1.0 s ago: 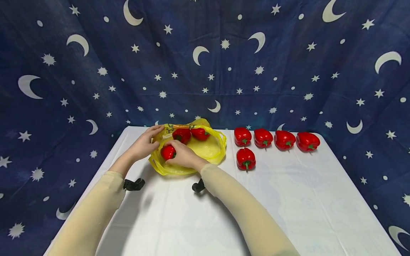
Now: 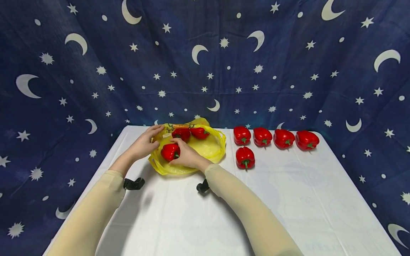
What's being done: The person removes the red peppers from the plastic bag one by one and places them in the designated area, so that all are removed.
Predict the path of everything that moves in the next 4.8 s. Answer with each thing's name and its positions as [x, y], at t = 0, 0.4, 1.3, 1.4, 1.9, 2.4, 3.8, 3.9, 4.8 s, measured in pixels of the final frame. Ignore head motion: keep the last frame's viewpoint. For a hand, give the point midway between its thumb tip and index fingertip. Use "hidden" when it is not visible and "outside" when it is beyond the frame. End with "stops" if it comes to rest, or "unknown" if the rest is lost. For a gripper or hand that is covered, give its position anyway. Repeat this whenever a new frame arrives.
red bell pepper: [170, 152] [173, 152] [180, 147] [183, 147] [199, 143] [223, 139] [271, 148] [272, 150] [271, 156]
right hand: [170, 152] [173, 152] [181, 148] [184, 147] [201, 143] [226, 139] [275, 148] [275, 150] [274, 156]

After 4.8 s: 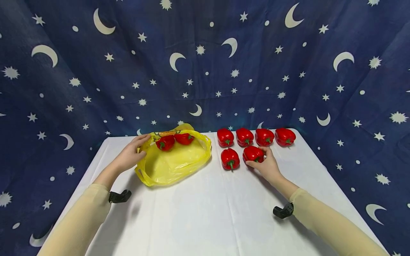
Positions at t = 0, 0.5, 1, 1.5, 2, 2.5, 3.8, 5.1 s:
right hand: [256, 155] [256, 156] [256, 156] [254, 157] [255, 157] [265, 147] [184, 149] [163, 141]

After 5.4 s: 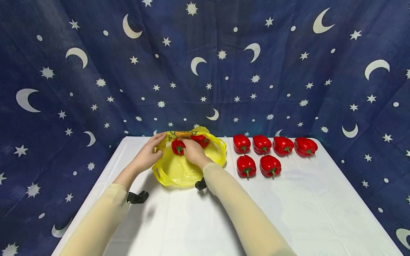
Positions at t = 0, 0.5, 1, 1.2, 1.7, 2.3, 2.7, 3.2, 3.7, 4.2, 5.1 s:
red bell pepper: [179, 147] [182, 155] [186, 160] [186, 160] [185, 158] [186, 159] [186, 159] [187, 159] [195, 153] [213, 146] [262, 144]
right hand: [181, 144] [186, 152] [189, 157] [186, 156] [185, 157] [186, 160] [185, 160] [187, 160] [196, 155] [215, 147] [265, 144]

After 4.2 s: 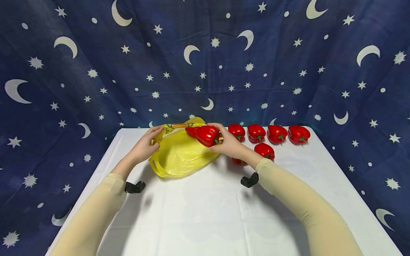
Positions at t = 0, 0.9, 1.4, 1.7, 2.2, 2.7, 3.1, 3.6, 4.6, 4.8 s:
red bell pepper: [208, 136] [256, 133] [281, 136] [289, 141] [290, 150] [290, 152] [289, 152] [288, 151] [286, 152] [285, 153]
right hand: [210, 137] [259, 133] [285, 137] [292, 142] [293, 151] [292, 153] [291, 152] [290, 151] [292, 152] [297, 149]

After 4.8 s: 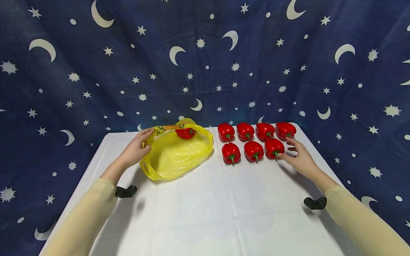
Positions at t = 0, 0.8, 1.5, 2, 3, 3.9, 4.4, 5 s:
red bell pepper: [186, 133] [186, 133] [186, 133] [185, 132] [182, 132] [182, 147] stops
left hand: [152, 138] [154, 136] [160, 137] [160, 127] [164, 127] stops
right hand: [285, 146] [208, 150] [192, 153] [190, 138] [187, 131] [184, 146] stops

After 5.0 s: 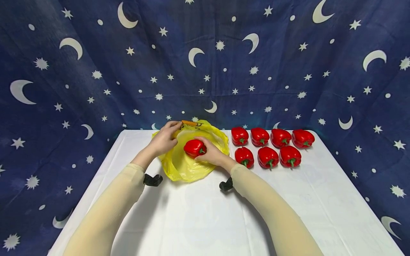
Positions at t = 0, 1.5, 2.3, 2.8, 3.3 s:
red bell pepper: [195, 148] [231, 136] [279, 134] [306, 137] [320, 149]
right hand: [196, 148] [233, 136] [283, 133] [311, 137] [325, 148]

